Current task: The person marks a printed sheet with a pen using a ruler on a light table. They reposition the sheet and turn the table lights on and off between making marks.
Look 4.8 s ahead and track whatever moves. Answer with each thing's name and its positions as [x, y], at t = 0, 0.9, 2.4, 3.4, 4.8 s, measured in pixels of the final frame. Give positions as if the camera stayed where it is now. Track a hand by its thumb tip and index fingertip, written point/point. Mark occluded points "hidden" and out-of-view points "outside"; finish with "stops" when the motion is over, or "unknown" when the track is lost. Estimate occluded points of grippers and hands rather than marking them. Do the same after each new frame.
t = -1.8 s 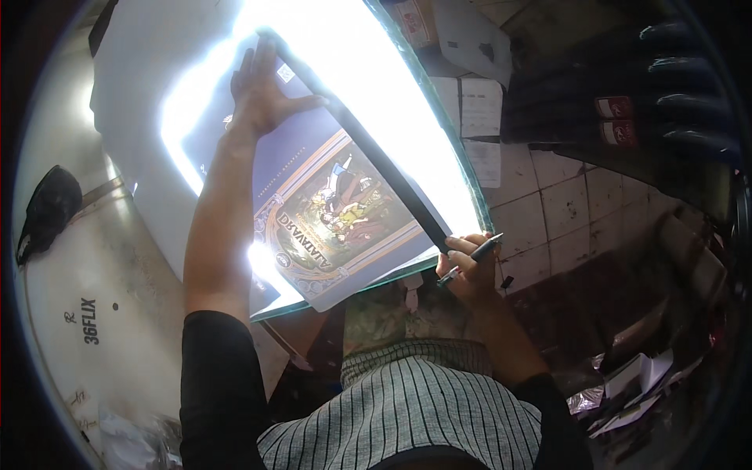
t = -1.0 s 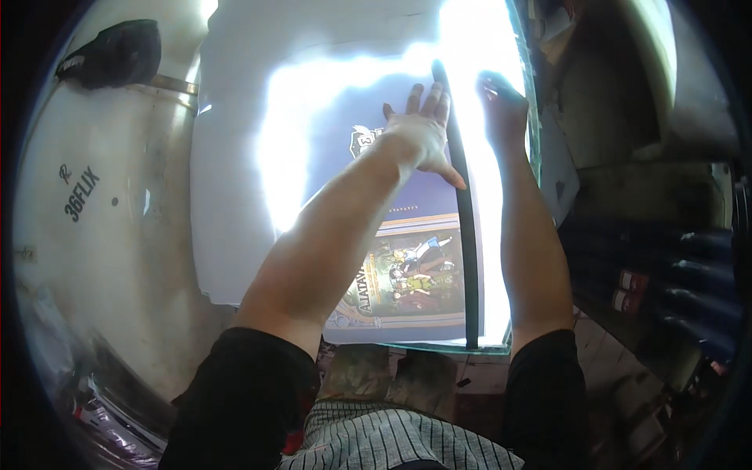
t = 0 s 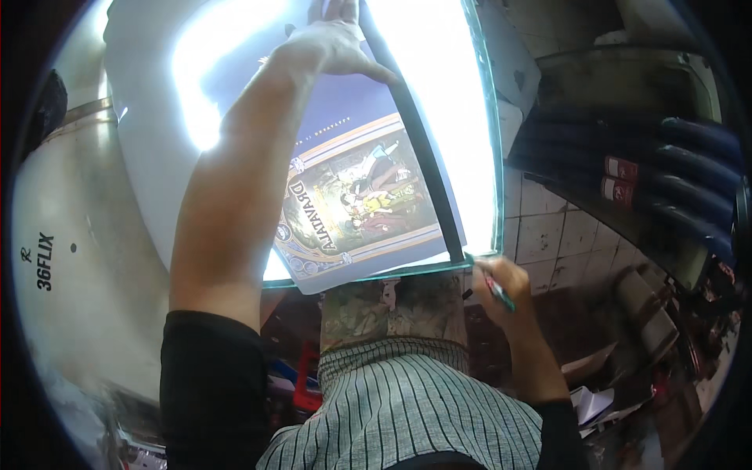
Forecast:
long black ruler: [415, 126] [486, 93] [415, 147] [416, 161] [412, 156]
dark green pen: [492, 284] [575, 210] [524, 236] [514, 244] [491, 243]
blue illustrated printed sheet: [320, 132] [383, 128] [388, 123] stops
left hand: [390, 80]/outside [405, 166]/[407, 108] [362, 95]/[325, 55] [372, 113]/[316, 53] [374, 116]/[317, 53]
right hand: [479, 264]/[480, 260] [533, 224]/[538, 213] [486, 255]/[494, 242] [477, 257]/[487, 242] [483, 263]/[477, 252]

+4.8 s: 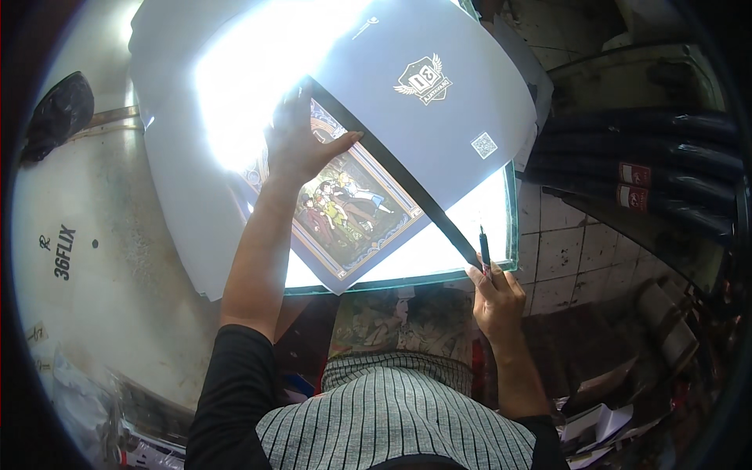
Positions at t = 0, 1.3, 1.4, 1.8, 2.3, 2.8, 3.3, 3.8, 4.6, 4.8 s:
long black ruler: [397, 170] hidden hidden hidden [409, 175] [402, 160] [385, 161] [397, 160] stops
dark green pen: [485, 255] [345, 42] [345, 43] [347, 63] [537, 268] [497, 277] [483, 275] stops
right hand: [478, 276]/[470, 264] [317, 56]/[321, 46] [318, 54]/[324, 48] [333, 68]/[337, 65] [504, 269]/[514, 254] [485, 285]/[479, 276] [472, 281]/[465, 276] stops

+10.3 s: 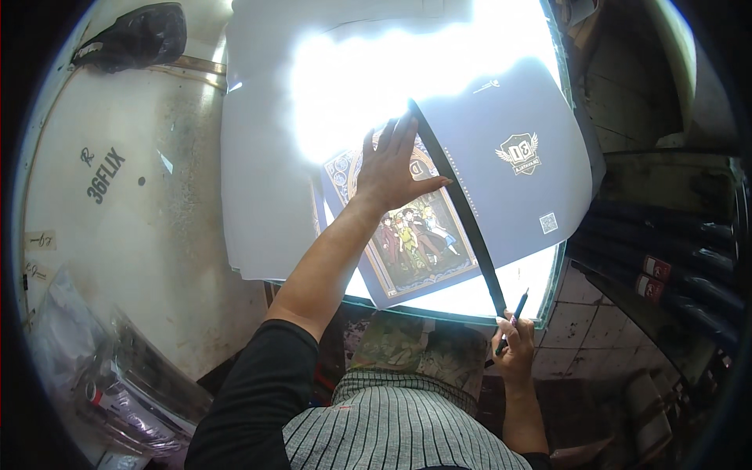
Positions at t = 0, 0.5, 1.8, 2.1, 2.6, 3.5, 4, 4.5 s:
long black ruler: [462, 208] [463, 211] [474, 211] [469, 215] [477, 212] [459, 175] [437, 140] [463, 162]
dark green pen: [513, 321] [514, 322] [459, 91] [495, 176] [542, 292] [547, 272] hidden hidden
blue illustrated printed sheet: [458, 185] [459, 185] [459, 187] [453, 190] [470, 185] outside outside hidden
right hand: [501, 329]/[501, 318] [501, 330]/[502, 320] [434, 89]/[437, 85] [487, 175]/[486, 171] [533, 273]/[562, 267] [525, 251]/[553, 251] [514, 210]/[543, 210] [530, 230]/[556, 230]

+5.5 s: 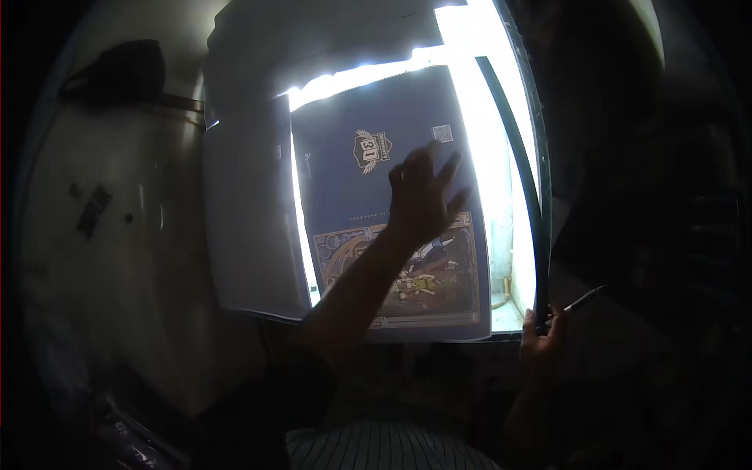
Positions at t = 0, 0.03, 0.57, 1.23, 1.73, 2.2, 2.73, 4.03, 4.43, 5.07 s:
long black ruler: [528, 182] [518, 179] [468, 185] [466, 183] [466, 184] [464, 185] [469, 209] [469, 217] [461, 214] [470, 215]
dark green pen: [576, 303] [569, 302] [520, 287] [515, 293] [513, 298] [512, 299] [523, 347] [521, 346] [523, 345] [528, 345]
left hand: [466, 196]/[454, 155] [459, 181]/[449, 141] [434, 124]/[422, 90] [439, 125]/[425, 89] [440, 125]/[425, 88] unknown
right hand: [536, 307]/[550, 294] [526, 308]/[540, 294] [486, 295]/[494, 279] [487, 298]/[492, 283] [486, 299]/[489, 287] [484, 299]/[486, 289] [487, 336]/[504, 326] [486, 342]/[503, 330] stops

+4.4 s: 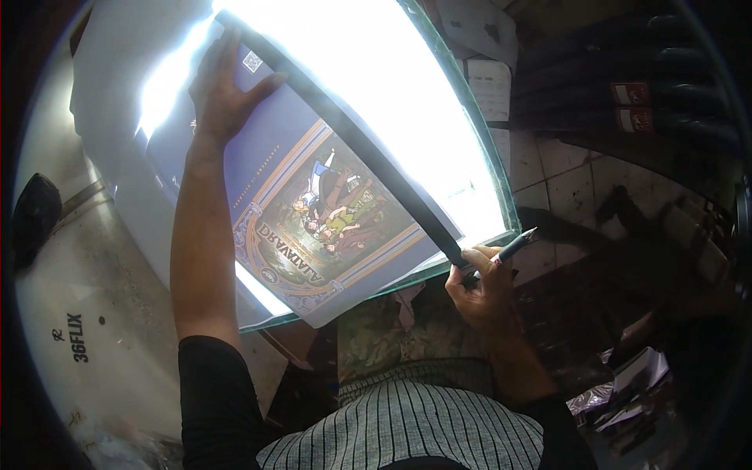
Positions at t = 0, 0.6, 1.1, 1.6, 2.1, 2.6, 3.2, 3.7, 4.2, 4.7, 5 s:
long black ruler: [353, 134] [352, 131] [349, 108] [342, 109] [362, 110] [341, 103] [339, 126] [353, 129] [356, 115] [340, 100] [340, 96]
dark green pen: [502, 255] [507, 254] [514, 253] [510, 254] [510, 254] [510, 252] [497, 247] [516, 257] [503, 181] outside outside
right hand: [455, 267]/[465, 247] [458, 268]/[467, 247] [470, 268]/[477, 250] [468, 266]/[474, 247] [468, 267]/[475, 248] [468, 265]/[475, 246] [451, 265]/[458, 246] [467, 278]/[493, 245] [492, 209]/[483, 166] outside outside

